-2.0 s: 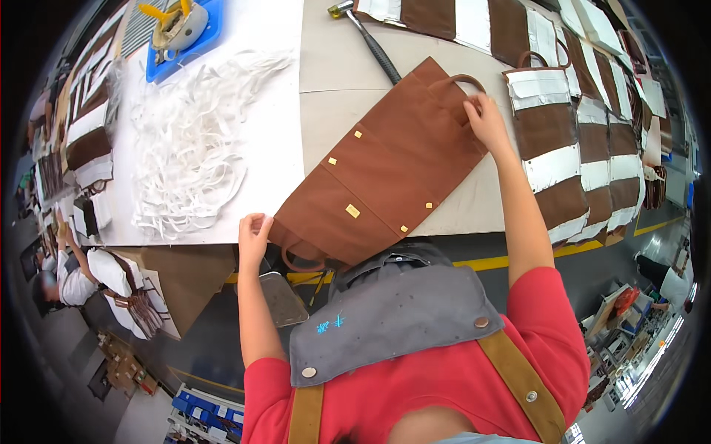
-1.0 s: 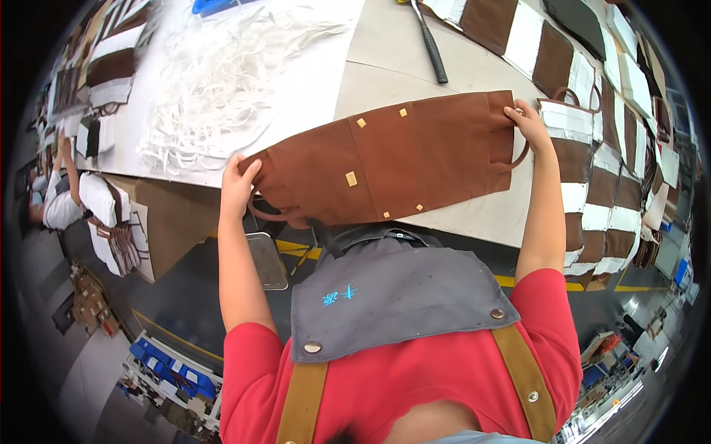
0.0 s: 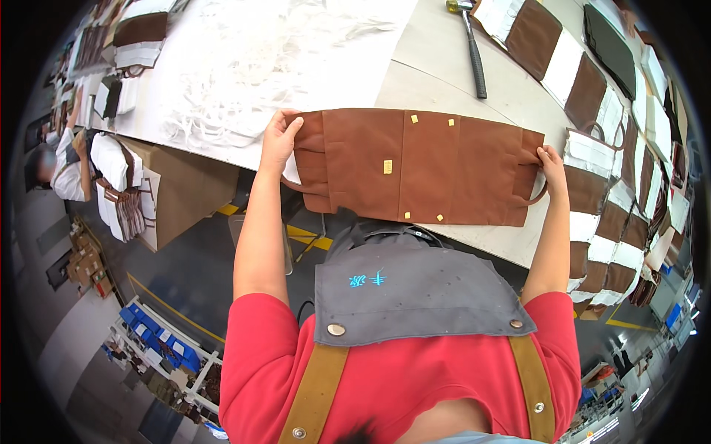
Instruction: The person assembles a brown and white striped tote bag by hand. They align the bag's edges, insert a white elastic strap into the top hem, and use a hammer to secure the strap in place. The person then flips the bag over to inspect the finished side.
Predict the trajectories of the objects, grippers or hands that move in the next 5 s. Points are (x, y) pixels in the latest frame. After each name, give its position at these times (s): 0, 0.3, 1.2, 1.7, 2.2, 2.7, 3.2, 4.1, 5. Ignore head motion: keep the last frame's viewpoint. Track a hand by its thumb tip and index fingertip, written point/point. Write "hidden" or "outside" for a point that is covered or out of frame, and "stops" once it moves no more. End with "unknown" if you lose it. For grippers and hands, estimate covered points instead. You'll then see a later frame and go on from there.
left hand: (300, 119)/(299, 112) (314, 114)/(313, 115) (337, 119)/(335, 117) (341, 117)/(340, 116) (328, 118)/(326, 120) (333, 121)/(332, 122) (369, 127)/(368, 118) (482, 137)/(477, 135) (455, 131)/(449, 132)
right hand: (538, 147)/(535, 150) (532, 127)/(535, 122) (353, 119)/(354, 119) (357, 115)/(355, 112) (421, 117)/(426, 118) (511, 133)/(507, 134) (542, 151)/(540, 149) (500, 140)/(498, 139) (517, 144)/(515, 147)

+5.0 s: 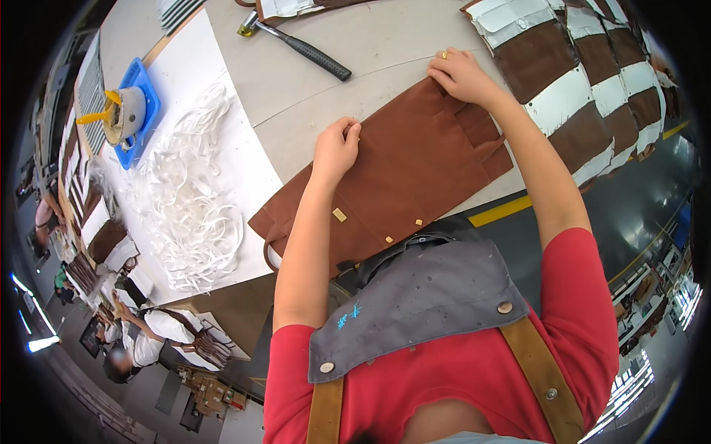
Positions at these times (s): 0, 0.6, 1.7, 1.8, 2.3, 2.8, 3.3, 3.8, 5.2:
brown tote bag panel with white-striped lining: (375, 178) (377, 178) (392, 177) (392, 175) (395, 175) (165, 243) (347, 140) (346, 137) (340, 136)
left hand: (359, 124)/(359, 127) (348, 127)/(345, 138) (247, 215)/(232, 207) (248, 218)/(230, 209) (248, 231)/(226, 219) outside (454, 167)/(456, 153) (440, 140)/(453, 123) (444, 143)/(465, 126)
right hand: (429, 75)/(432, 77) (456, 64)/(453, 65) (507, 77)/(504, 79) (506, 76)/(504, 78) (509, 72)/(505, 74) (382, 8)/outside (510, 123)/(502, 116) (477, 124)/(475, 117) (480, 132)/(475, 121)

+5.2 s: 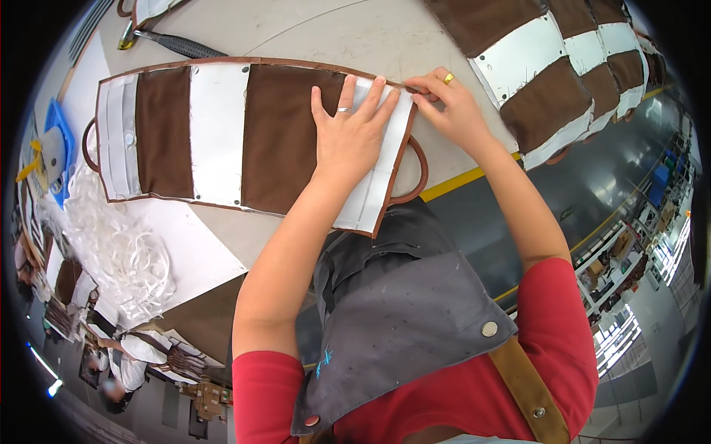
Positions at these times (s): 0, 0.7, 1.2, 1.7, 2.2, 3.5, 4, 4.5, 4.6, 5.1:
brown tote bag panel with white-striped lining: (233, 135) (233, 133) (234, 131) (233, 132) (233, 130) (220, 135) (195, 390) outside outside (128, 298)
left hand: (368, 118)/(395, 93) (367, 120)/(389, 95) (359, 122)/(379, 94) (361, 121)/(380, 89) (361, 116)/(387, 88) (298, 215)/(287, 202) (156, 216)/(168, 188) (198, 122)/(272, 73) (203, 167)/(263, 125) (165, 342)/(156, 349)
right hand: (415, 99)/(407, 85) (412, 103)/(396, 87) (411, 102)/(394, 84) (408, 106)/(402, 90) (415, 109)/(402, 102) (271, 77)/(258, 61) (224, 434)/(161, 437) outside outside (525, 41)/(445, 8)

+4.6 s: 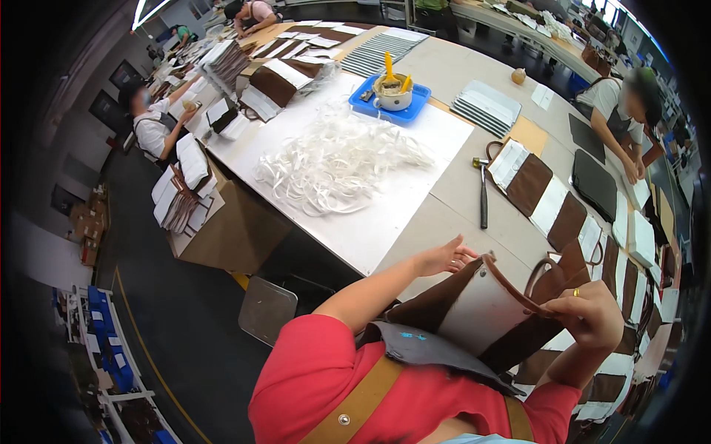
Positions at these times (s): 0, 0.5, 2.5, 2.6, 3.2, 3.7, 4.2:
brown tote bag panel with white-striped lining: (483, 311) (476, 221) (450, 270) (453, 272) (449, 274) (447, 267) (435, 274)
left hand: (461, 236)/(475, 256) (364, 214)/(367, 207) (344, 259)/(351, 261) (345, 257)/(350, 258) (344, 236)/(341, 238) (338, 231)/(332, 228) (373, 150)/(365, 140)
right hand: (560, 312)/(547, 307) (561, 272)/(558, 261) (527, 314)/(524, 316) (528, 313)/(524, 316) (528, 303)/(525, 306) (541, 303)/(543, 303) (523, 363)/(532, 354)

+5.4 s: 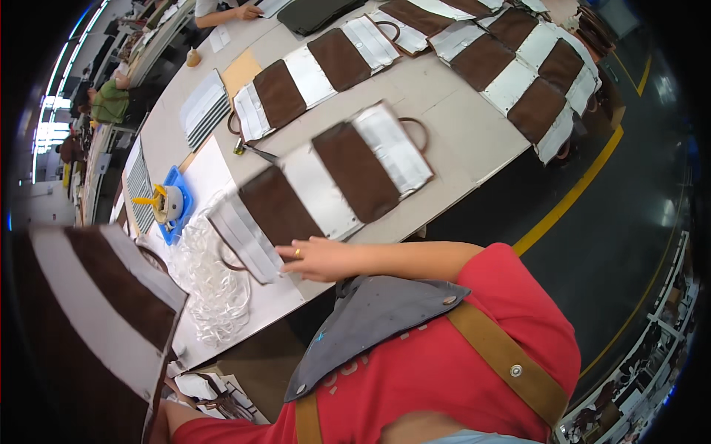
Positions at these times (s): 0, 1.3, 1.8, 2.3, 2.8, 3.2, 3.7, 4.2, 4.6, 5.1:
brown tote bag panel with white-striped lining: (94, 311) (301, 86) stops
brown tote bag panel with white-striped lining: (319, 191) (310, 208) (318, 209) (345, 225) (336, 235) (342, 235) (340, 227) stops
white elastic strip: hidden hidden hidden hidden hidden hidden hidden (200, 211) (249, 146) (338, 57)
left hand: (104, 248)/(102, 225) (273, 261)/(261, 263) (269, 280)/(261, 277) (279, 266)/(271, 259) (285, 248)/(273, 240) (284, 247)/(274, 239) (238, 244)/(233, 239) (217, 248)/(212, 241) (224, 263)/(218, 257) (226, 247)/(218, 242)
right hand: (306, 269)/(284, 258) (427, 161)/(427, 162) (412, 128)/(413, 133) (342, 173)/(339, 170) (266, 232)/(265, 230) (267, 214)/(270, 212) (213, 209)/(211, 204) (201, 207)/(200, 205) (263, 89)/(263, 90) (296, 29)/(296, 28)

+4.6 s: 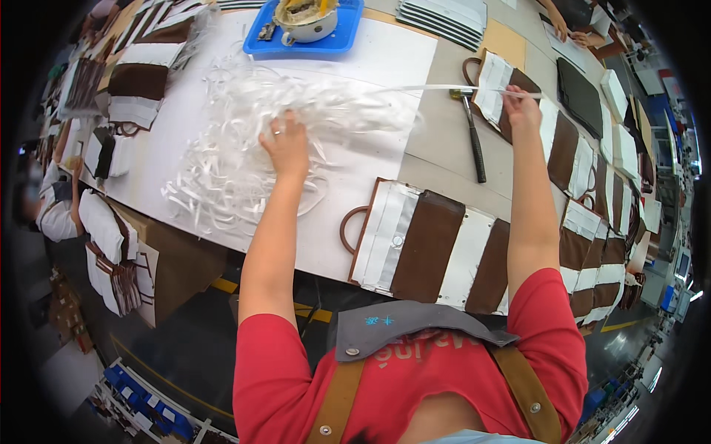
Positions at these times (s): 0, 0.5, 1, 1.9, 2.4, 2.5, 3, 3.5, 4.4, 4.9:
white elastic strip: (444, 88) (615, 226) (506, 252) (459, 229) (472, 221) (471, 220) (463, 217) (458, 215) (479, 220) (613, 277)
left hand: (292, 140)/(294, 128) (368, 160)/(366, 143) (440, 286)/(444, 277) (376, 189)/(374, 184) (381, 184)/(376, 178) (381, 184)/(376, 177) (381, 188)/(371, 174) (387, 194)/(376, 176) (388, 205)/(391, 191) (386, 209)/(390, 191)
right hand: (524, 93)/(520, 90) (632, 187)/(629, 180) (462, 289)/(459, 285) (522, 258)/(521, 256) (528, 243)/(524, 244) (527, 242)/(523, 243) (524, 240)/(523, 244) (519, 226)/(523, 222) (423, 185)/(425, 188) (650, 240)/(654, 239)

